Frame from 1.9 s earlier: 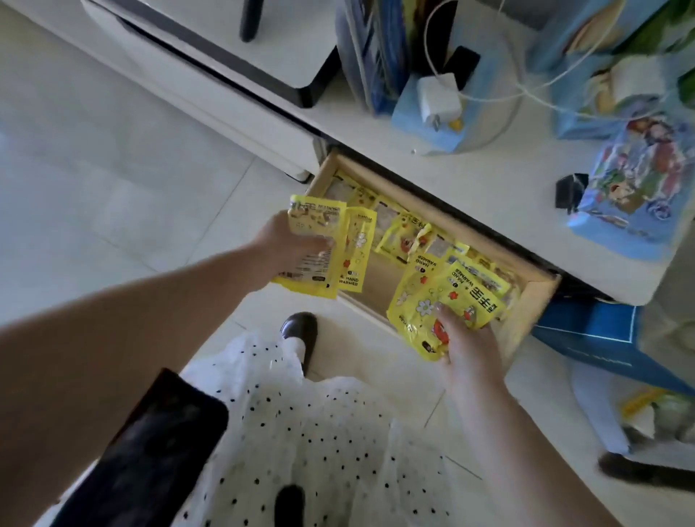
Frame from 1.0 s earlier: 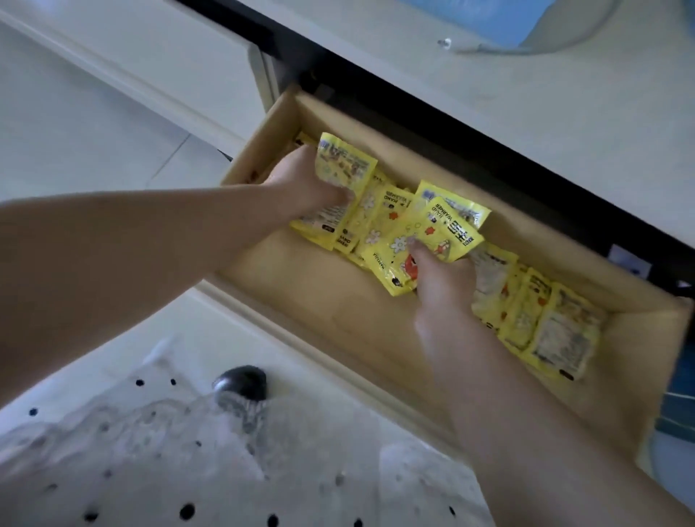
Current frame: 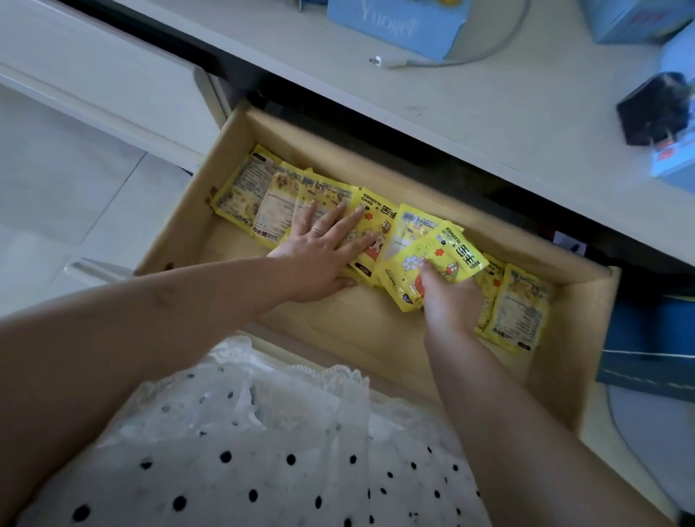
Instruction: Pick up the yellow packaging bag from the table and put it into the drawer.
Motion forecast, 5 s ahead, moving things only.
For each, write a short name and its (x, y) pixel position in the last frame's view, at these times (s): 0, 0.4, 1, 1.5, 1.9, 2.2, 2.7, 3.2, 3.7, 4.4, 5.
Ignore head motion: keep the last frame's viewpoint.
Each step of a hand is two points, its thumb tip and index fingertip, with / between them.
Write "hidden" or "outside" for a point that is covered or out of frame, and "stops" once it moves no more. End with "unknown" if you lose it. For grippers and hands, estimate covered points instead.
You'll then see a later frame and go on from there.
bunch of yellow packets: (342, 221) (338, 221) (338, 221) (332, 224) (333, 220) (319, 217) (319, 217) (319, 217) hidden hidden hidden
bunch of yellow packets: (429, 259) (453, 269) (451, 273) (432, 265) (428, 265) (428, 270) (428, 270) (428, 270) hidden hidden hidden
left hand: (358, 278)/(376, 226) (392, 305)/(418, 255) (380, 290)/(401, 241) (296, 259)/(323, 197) (297, 256)/(325, 192) (282, 266)/(260, 211) unknown
right hand: (427, 258)/(434, 272) (449, 262)/(457, 279) (465, 272)/(491, 266) (448, 254)/(485, 234) (396, 251)/(417, 219) (353, 291)/(377, 245) unknown

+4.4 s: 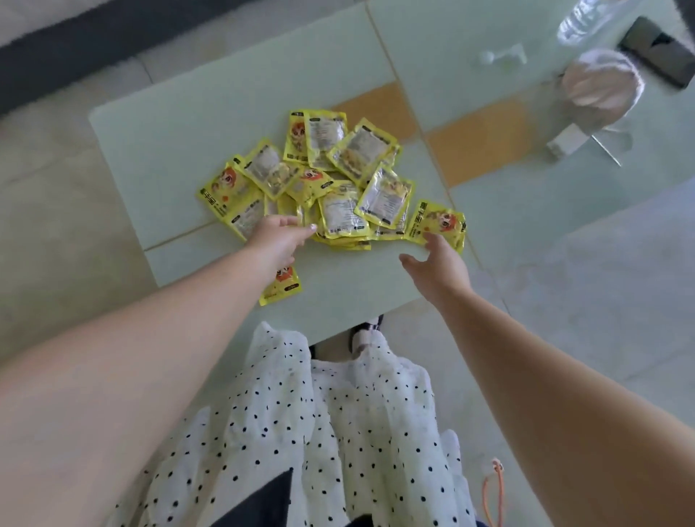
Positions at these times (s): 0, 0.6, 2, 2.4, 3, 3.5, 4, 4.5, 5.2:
bunch of yellow packets: (342, 214) (343, 206) (349, 211) (303, 189) (254, 158) (253, 143) (262, 134) (218, 139) (352, 257)
bunch of yellow packets: (384, 198) (382, 195) (398, 203) (397, 159) (361, 135) (353, 129) (353, 130) (358, 123) (495, 353)
left hand: (316, 225)/(302, 221) (353, 200)/(311, 184) (343, 205)/(324, 210) (306, 181)/(294, 190) (250, 142)/(222, 167) (248, 131)/(232, 144) (257, 123)/(233, 132) (217, 130)/(202, 133) (369, 250)/(316, 215)
right hand: (402, 250)/(427, 227) (388, 189)/(414, 175) (392, 206)/(402, 205) (392, 162)/(396, 162) (353, 133)/(364, 139) (350, 129)/(357, 131) (349, 130)/(359, 133) (354, 126)/(359, 122) (492, 344)/(512, 335)

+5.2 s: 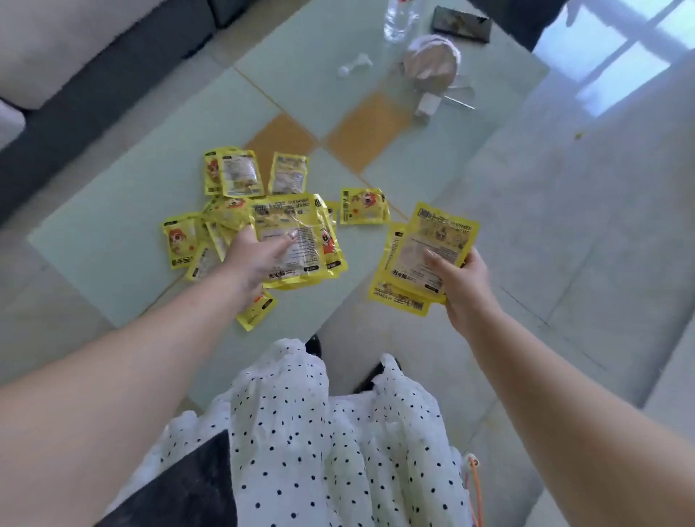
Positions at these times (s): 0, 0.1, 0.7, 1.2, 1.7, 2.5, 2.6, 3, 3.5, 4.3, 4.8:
bunch of yellow packets: (296, 239) (336, 253) outside outside outside (626, 491) (620, 489) (615, 485) (609, 488) (605, 489) (616, 501)
bunch of yellow packets: (426, 258) (471, 300) outside outside outside (602, 525) (601, 525) (592, 522) outside outside outside
left hand: (303, 222)/(258, 225) (348, 241)/(304, 235) outside outside outside (628, 502)/(629, 495) (624, 499)/(623, 490) (624, 494)/(622, 479) (620, 482)/(653, 491) (606, 492)/(624, 504) (629, 514)/(641, 513)
right hand: (421, 253)/(432, 241) (467, 294)/(480, 283) outside outside outside outside (613, 526)/outside (600, 522)/(585, 522) outside outside outside

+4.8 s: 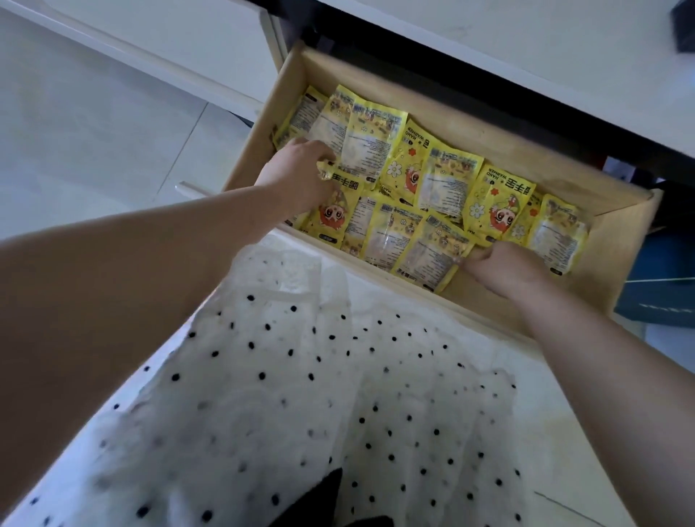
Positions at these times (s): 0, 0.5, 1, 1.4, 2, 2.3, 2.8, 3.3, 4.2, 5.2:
bunch of yellow packets: (326, 202) (300, 182) stops
bunch of yellow packets: (415, 246) (475, 232) stops
left hand: (338, 184)/(334, 153) (152, 152)/(155, 108) unknown
right hand: (450, 255)/(472, 271) (401, 189)/(460, 94) unknown

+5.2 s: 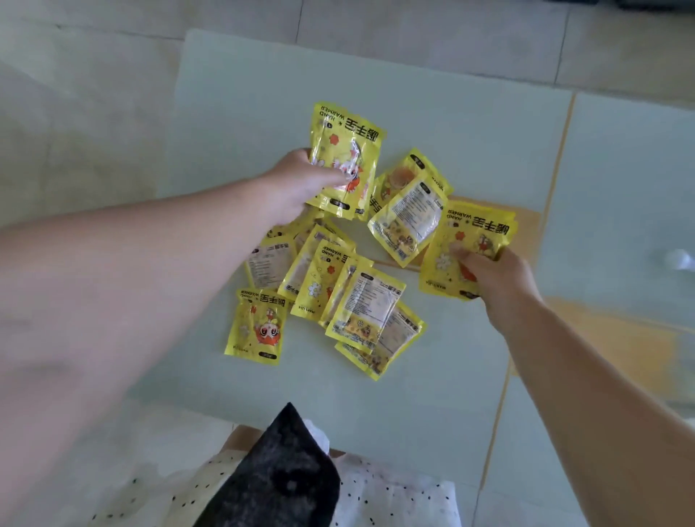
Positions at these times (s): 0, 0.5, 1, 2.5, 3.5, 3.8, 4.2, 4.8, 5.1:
bunch of yellow packets: (343, 162) (389, 165) (373, 181) outside outside outside outside outside outside
bunch of yellow packets: (467, 250) (438, 232) (425, 228) outside outside outside outside outside outside
left hand: (354, 181)/(340, 166) (388, 187)/(382, 170) (376, 198)/(368, 179) outside outside outside outside outside outside
right hand: (446, 245)/(459, 246) (423, 222)/(431, 231) (408, 219)/(419, 224) outside outside outside outside outside outside

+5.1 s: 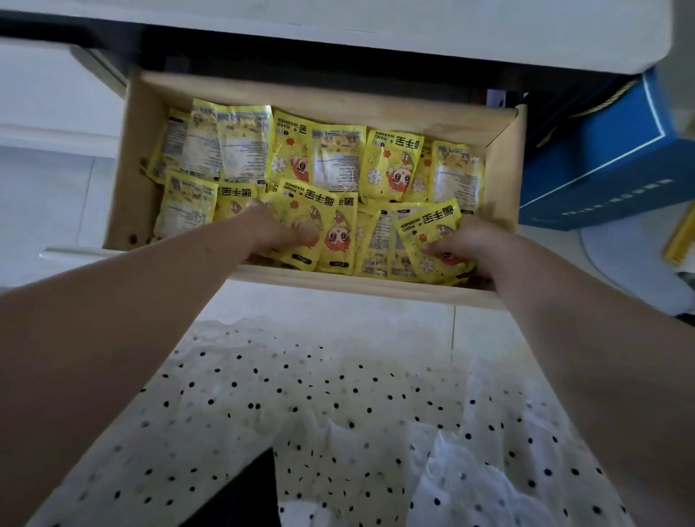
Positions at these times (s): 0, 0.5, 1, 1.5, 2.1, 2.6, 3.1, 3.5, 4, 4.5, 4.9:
left hand: (313, 235)/(255, 205) (316, 218)/(302, 165) (328, 232)/(305, 184) (321, 239)/(321, 196) (304, 195)/(297, 170) outside unknown
right hand: (412, 251)/(430, 243) (438, 232)/(436, 176) (434, 230)/(444, 205) (414, 241)/(408, 199) (385, 210)/(394, 163) outside unknown

